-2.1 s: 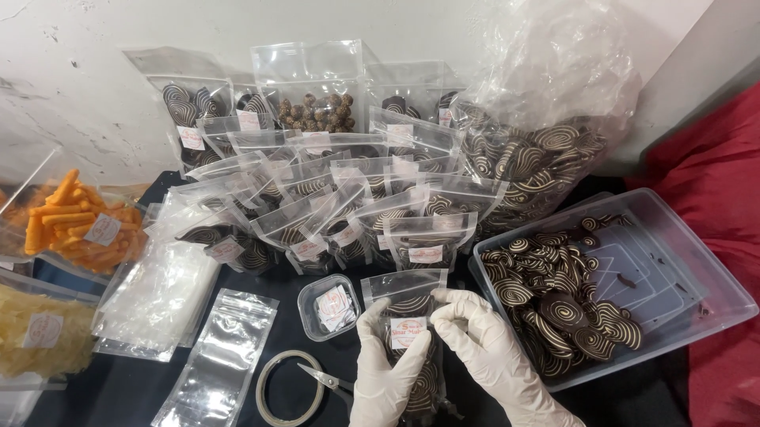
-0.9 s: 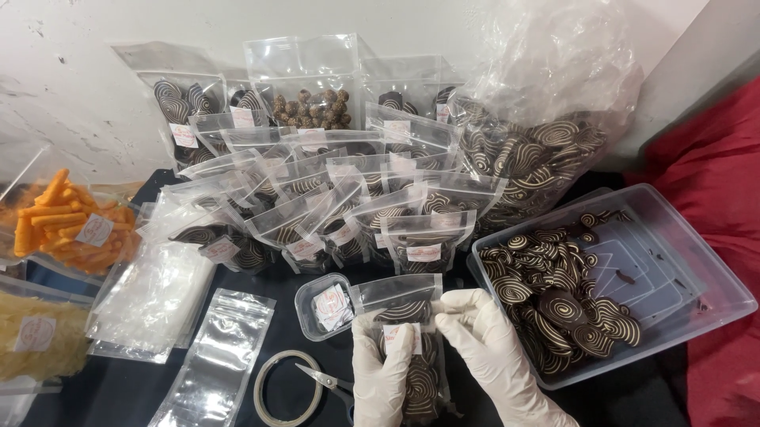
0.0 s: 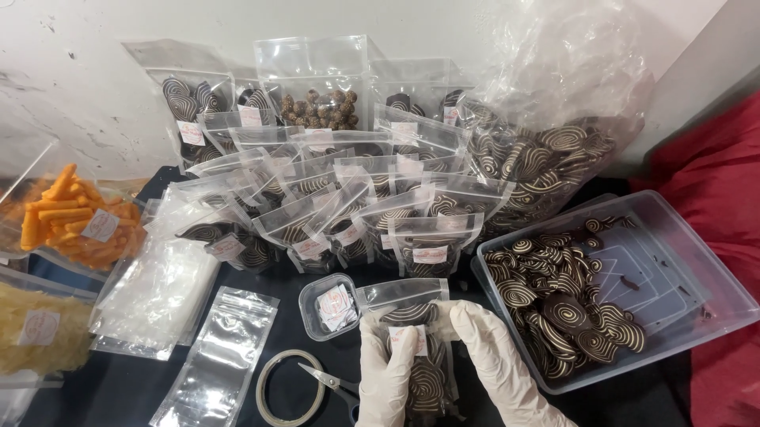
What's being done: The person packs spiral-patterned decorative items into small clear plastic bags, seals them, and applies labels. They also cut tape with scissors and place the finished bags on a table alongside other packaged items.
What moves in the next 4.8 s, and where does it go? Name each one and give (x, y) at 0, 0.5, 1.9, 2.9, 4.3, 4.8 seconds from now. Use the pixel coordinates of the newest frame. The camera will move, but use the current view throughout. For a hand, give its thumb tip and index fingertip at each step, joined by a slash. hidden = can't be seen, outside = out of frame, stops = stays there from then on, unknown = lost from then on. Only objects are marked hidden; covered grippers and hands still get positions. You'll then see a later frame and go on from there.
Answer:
labeled clear pouch of spiral cookies: (411, 350) (394, 352) (251, 250) stops
unlabeled clear zip pouch: (220, 358) (220, 358) (215, 361) (305, 309) (430, 211) (493, 290)
left hand: (410, 329)/(398, 305) (345, 327)/(353, 320) (245, 305)/(197, 291) (234, 328)/(286, 285) (381, 207)/(385, 178) (463, 254)/(487, 242)
right hand: (451, 314)/(428, 307) (451, 321)/(437, 306) (443, 331)/(431, 329) (457, 328)/(444, 286) (465, 329)/(458, 324) (472, 372)/(473, 360)

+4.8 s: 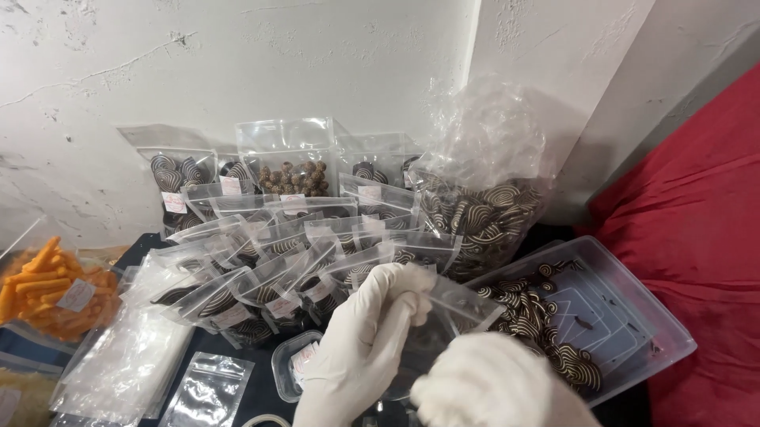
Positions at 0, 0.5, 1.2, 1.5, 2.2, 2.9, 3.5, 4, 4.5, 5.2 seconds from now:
unlabeled clear zip pouch: (437, 330) (444, 342) (445, 348) (449, 349) (449, 337) (466, 291) (468, 298) (444, 266) (400, 271) (420, 352)
left hand: (407, 298)/(427, 286) (483, 385)/(415, 253) (483, 389)/(432, 256) (479, 373)/(444, 258) (494, 379)/(441, 261) (402, 309)/(385, 238) (340, 275)/(325, 217) (399, 272)/(402, 231) (344, 251)/(336, 243) (407, 328)/(405, 329)
right hand: (429, 411)/(431, 401) (461, 326)/(445, 307) (456, 326)/(434, 298) (470, 332)/(458, 317) (462, 350)/(448, 348) (525, 365)/(494, 300) (554, 360)/(516, 305) (530, 326)/(498, 260) (501, 384)/(453, 318) (426, 345)/(409, 281)

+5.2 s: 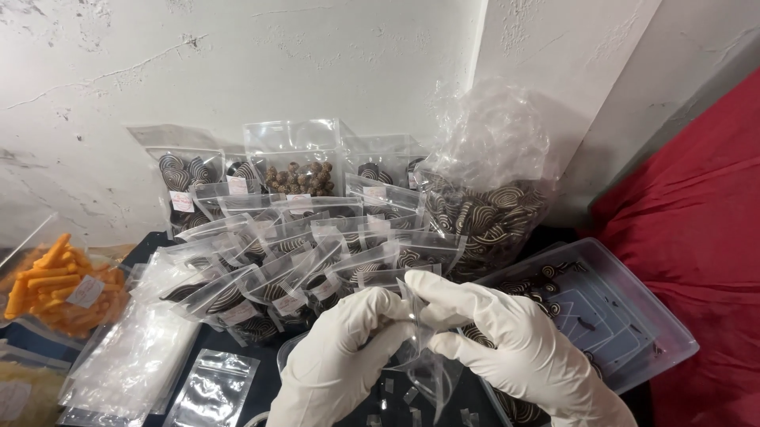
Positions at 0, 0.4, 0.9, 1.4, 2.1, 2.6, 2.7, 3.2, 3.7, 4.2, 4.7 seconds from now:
unlabeled clear zip pouch: (424, 350) (433, 362) (434, 338) (426, 349) (431, 350) (438, 359) (442, 377) (442, 382) (449, 353) (451, 367) (446, 360)
left hand: (411, 326)/(409, 328) (410, 325)/(404, 330) (392, 339)/(396, 319) (423, 357)/(390, 357) (421, 358)/(401, 367) (427, 344)/(429, 323) (429, 346)/(430, 341) (433, 344)/(427, 353) (422, 327)/(407, 344) (418, 338)/(427, 341) (415, 314)/(433, 310)
right hand: (429, 344)/(413, 281) (435, 330)/(426, 310) (485, 328)/(453, 291) (451, 362)/(435, 342) (455, 381)/(435, 351) (480, 410)/(445, 368) (476, 398)/(449, 356) (464, 380)/(452, 356) (469, 365)/(464, 352) (493, 354)/(465, 309) (469, 346)/(454, 311)

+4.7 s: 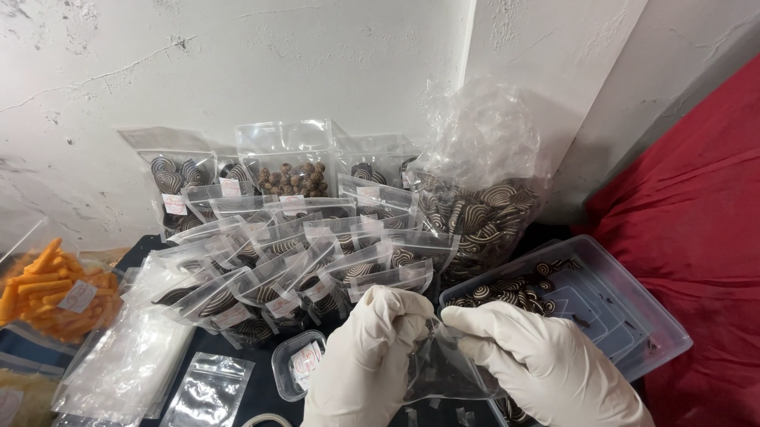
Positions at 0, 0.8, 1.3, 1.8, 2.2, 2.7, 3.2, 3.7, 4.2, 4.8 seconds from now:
unlabeled clear zip pouch: (442, 362) (433, 347) (426, 345) (442, 353) (443, 343) (446, 344) (453, 345) (547, 302) (536, 303) (420, 257)
left hand: (410, 316)/(428, 312) (405, 342)/(418, 315) (404, 335)/(419, 315) (415, 347)/(430, 322) (412, 346)/(427, 314) (423, 355)/(436, 344) (437, 350)/(437, 316) (448, 399)/(417, 251) (437, 377)/(394, 222) (357, 294)/(267, 208)
right hand: (465, 347)/(449, 312) (475, 346)/(440, 309) (465, 362)/(436, 360) (425, 420)/(441, 257) (427, 381)/(442, 248) (440, 360)/(433, 259) (437, 367)/(446, 249) (583, 293)/(694, 205) (597, 294)/(654, 203) (516, 318)/(620, 191)

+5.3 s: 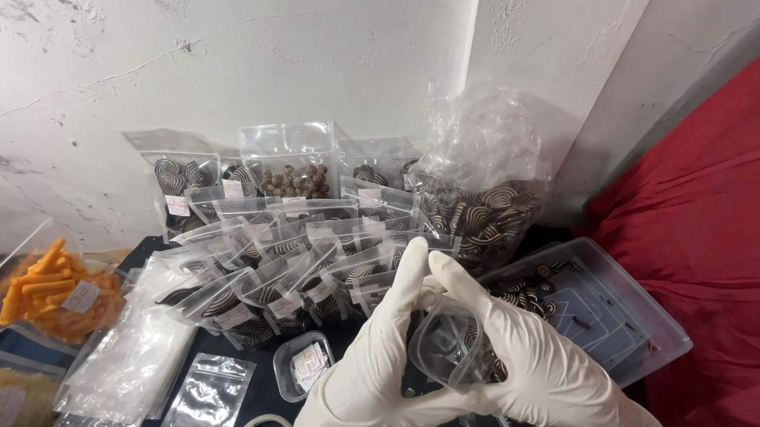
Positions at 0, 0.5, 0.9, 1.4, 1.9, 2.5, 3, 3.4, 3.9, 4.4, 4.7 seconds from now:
unlabeled clear zip pouch: (449, 344) (439, 321) (397, 310) (407, 299) (400, 295) (421, 286) (412, 291) (413, 304) (431, 318) (442, 333) (441, 334)
brown spiral cookie: hidden hidden hidden hidden hidden hidden hidden (487, 314) (494, 295) (478, 319) (464, 323)
left hand: (480, 382)/(417, 237) (445, 340)/(426, 257) (362, 264)/(344, 229) (408, 292)/(372, 217) (407, 270)/(379, 235) (398, 273)/(392, 237) (447, 287)/(395, 236) (455, 309)/(406, 247) (463, 356)/(430, 267) (475, 367)/(425, 278) (478, 365)/(423, 277)
right hand: (440, 392)/(440, 259) (427, 367)/(450, 233) (439, 362)/(438, 251) (441, 343)/(432, 262) (427, 341)/(439, 252) (460, 292)/(450, 246) (451, 318)/(437, 278) (494, 341)/(475, 301) (495, 303)/(482, 269) (467, 328)/(461, 277) (465, 329)/(464, 286)

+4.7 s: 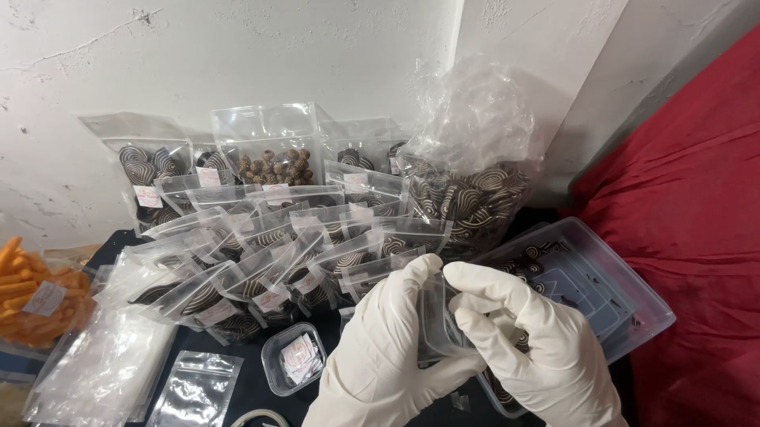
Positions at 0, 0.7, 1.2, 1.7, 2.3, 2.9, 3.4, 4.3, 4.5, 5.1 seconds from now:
unlabeled clear zip pouch: (439, 323) (379, 288) (388, 290) (391, 292) (388, 290) (425, 314) (432, 327) (421, 314) (424, 312) (393, 309)
brown spiral cookie: (463, 311) hidden hidden hidden hidden hidden hidden (389, 360) (395, 352) (374, 356)
brown spiral cookie: hidden hidden (487, 317) (473, 284) (495, 310) (517, 286) (426, 330) (405, 340) (408, 335) (370, 340)
left hand: (477, 352)/(420, 265) (426, 317)/(348, 229) (433, 320)/(356, 232) (433, 319)/(373, 234) (431, 312)/(366, 229) (454, 349)/(432, 295) (452, 358)/(421, 270) (392, 278)/(398, 253) (378, 271)/(387, 269) (348, 266)/(358, 265)
right hand: (464, 317)/(462, 273) (507, 375)/(509, 293) (513, 325)/(492, 297) (468, 287)/(463, 261) (478, 312)/(490, 318) (541, 280)/(555, 237) (467, 314)/(450, 288) (486, 295)/(460, 292) (503, 277)/(477, 256) (480, 286)/(471, 278)

